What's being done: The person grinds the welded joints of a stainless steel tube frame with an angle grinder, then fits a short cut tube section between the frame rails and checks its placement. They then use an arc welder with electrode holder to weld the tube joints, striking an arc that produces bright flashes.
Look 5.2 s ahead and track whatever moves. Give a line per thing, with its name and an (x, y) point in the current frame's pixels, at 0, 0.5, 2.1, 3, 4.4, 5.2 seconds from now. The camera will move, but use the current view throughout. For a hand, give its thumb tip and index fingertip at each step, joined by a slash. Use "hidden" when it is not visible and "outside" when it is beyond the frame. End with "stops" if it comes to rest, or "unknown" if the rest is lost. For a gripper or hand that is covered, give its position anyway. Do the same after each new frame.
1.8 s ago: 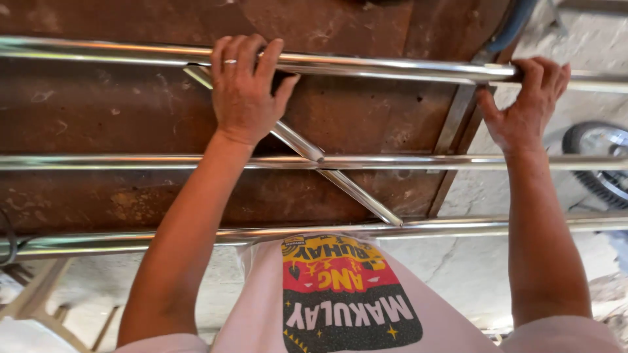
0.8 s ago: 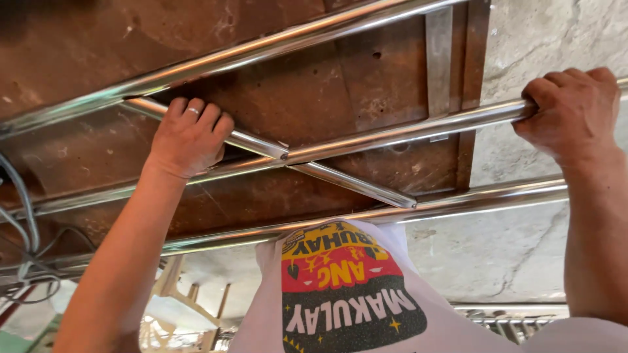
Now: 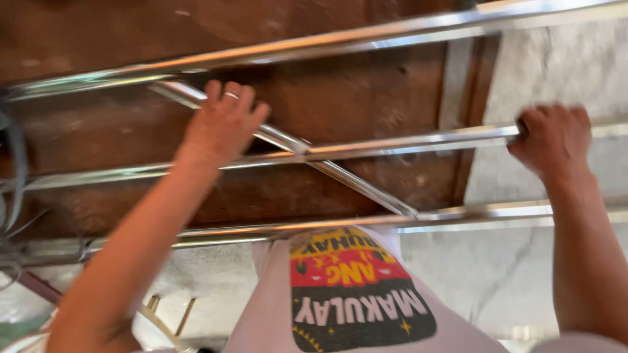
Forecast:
teal angle grinder: hidden hidden (93, 221) (523, 268) (443, 216) (439, 215)
short stainless steel tube: (232, 118) (216, 117) (274, 122) stops
left hand: (249, 113)/(251, 109) (245, 118)/(234, 81) (182, 307)/(159, 254) outside/(473, 292) (422, 209)/(452, 230) (418, 208)/(449, 229)
right hand: (525, 132)/(526, 130) (521, 126)/(533, 74) (144, 339)/(124, 253) (532, 267)/(502, 234) (417, 230)/(440, 212) (416, 231)/(438, 217)

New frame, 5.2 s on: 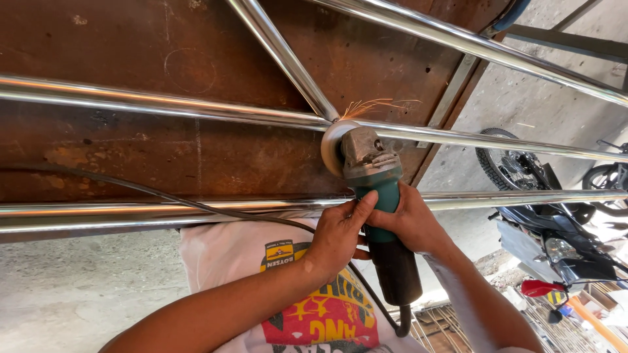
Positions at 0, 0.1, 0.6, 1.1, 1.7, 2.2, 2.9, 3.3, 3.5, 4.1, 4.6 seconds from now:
teal angle grinder: (379, 203) (378, 203) (377, 203) (380, 205) (381, 203) (384, 201) (323, 74) hidden hidden hidden hidden
left hand: (371, 193)/(380, 216) (371, 193)/(381, 216) (369, 194)/(379, 217) (370, 192)/(384, 217) (370, 193)/(384, 217) (371, 190)/(388, 210) (226, 267)/(204, 185) unknown
right hand: (357, 215)/(372, 206) (357, 216)/(371, 207) (358, 216)/(371, 207) (359, 217)/(375, 207) (358, 216)/(374, 204) (361, 213)/(377, 204) (330, 130)/(305, 62) (255, 173)/(247, 145) (270, 180)/(267, 156) (310, 182)/(316, 162) (398, 173)/(410, 165)

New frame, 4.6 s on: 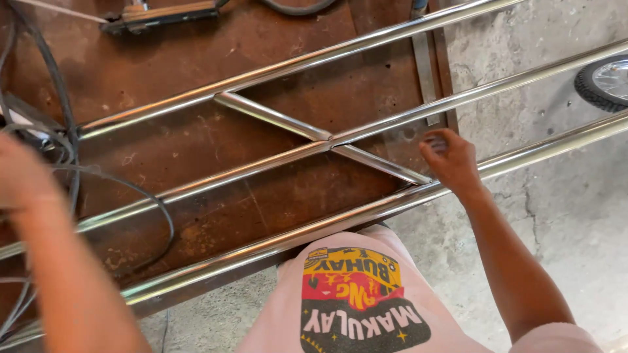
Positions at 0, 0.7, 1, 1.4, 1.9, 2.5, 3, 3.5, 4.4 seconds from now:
short stainless steel tube: (273, 116) (262, 126) (266, 121) (277, 146) (275, 120) (272, 114) (265, 117) (278, 123) (263, 121)
left hand: (32, 115)/(37, 113) (266, 125)/(267, 123) (269, 116)/(266, 117) (288, 133)/(281, 142) (273, 121)/(282, 115) (282, 117)/(284, 111) (261, 125)/(259, 111) (278, 116)/(261, 121) (269, 112)/(240, 118)
right hand: (414, 149)/(422, 137) (391, 129)/(390, 112) (393, 128)/(391, 112) (391, 130)/(388, 113) (391, 126)/(388, 110) (374, 127)/(371, 108) (292, 137)/(297, 122) (334, 77)/(338, 68) (432, 46)/(418, 27)

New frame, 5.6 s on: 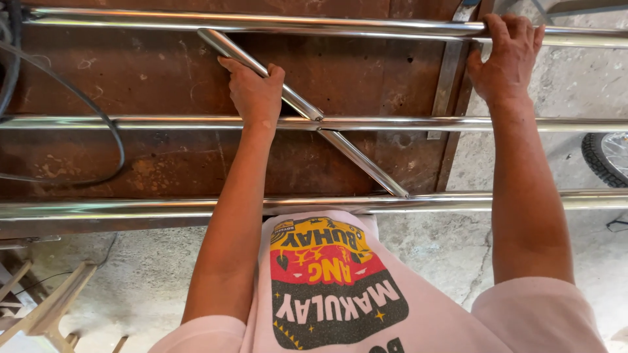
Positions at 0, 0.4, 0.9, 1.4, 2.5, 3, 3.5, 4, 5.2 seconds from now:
right hand: (479, 51)/(482, 22) (478, 52)/(478, 17) (471, 63)/(482, 20) (474, 64)/(480, 29) (474, 63)/(478, 29) (475, 63)/(481, 29) (474, 63)/(479, 27) (475, 62)/(476, 25) (489, 48)/(486, 38)

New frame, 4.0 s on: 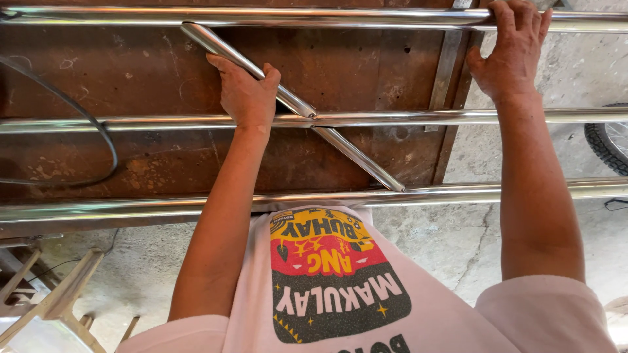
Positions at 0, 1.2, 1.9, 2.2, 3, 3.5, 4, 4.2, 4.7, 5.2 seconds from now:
short stainless steel tube: (249, 70) (251, 71) (251, 70) (252, 69) (252, 68) (255, 77) (260, 74) (265, 73) stops
left hand: (265, 66)/(209, 56) (268, 66)/(212, 56) (267, 66)/(211, 54) (268, 65)/(211, 55) (268, 64)/(209, 55) (236, 50)/(198, 46) (186, 36)/(189, 38) (190, 51)/(190, 13) (208, 50)/(204, 19) (207, 49)/(201, 20)
right hand: (481, 47)/(485, 6) (498, 31)/(496, 20) (490, 33)/(495, 0) (482, 32)/outside (277, 85)/(296, 88) (287, 105)/(299, 97) (289, 102)/(303, 93) stops

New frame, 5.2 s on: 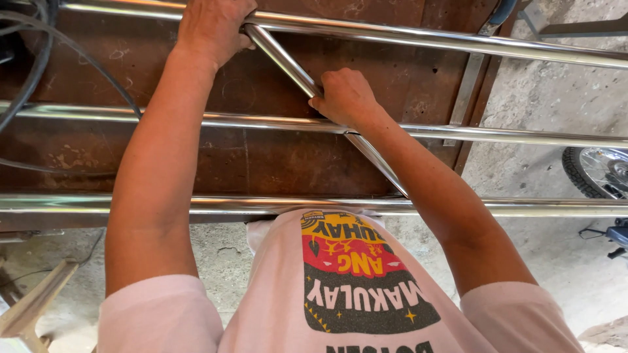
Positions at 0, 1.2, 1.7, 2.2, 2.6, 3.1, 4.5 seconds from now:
short stainless steel tube: (297, 76) (303, 80) (303, 76) (310, 80) (314, 82) (311, 82) (309, 80)
left hand: (248, 45)/(250, 17) (247, 30)/(256, 27) (243, 39)/(233, 14) (235, 31)/(257, 53) (244, 33)/(261, 54) (245, 33)/(259, 58) (237, 42)/(232, 32)
right hand: (318, 103)/(331, 96) (314, 108)/(327, 95) (320, 107)/(334, 96) (323, 112)/(348, 100) (328, 115)/(344, 100) (326, 116)/(336, 97) (315, 99)/(329, 86)

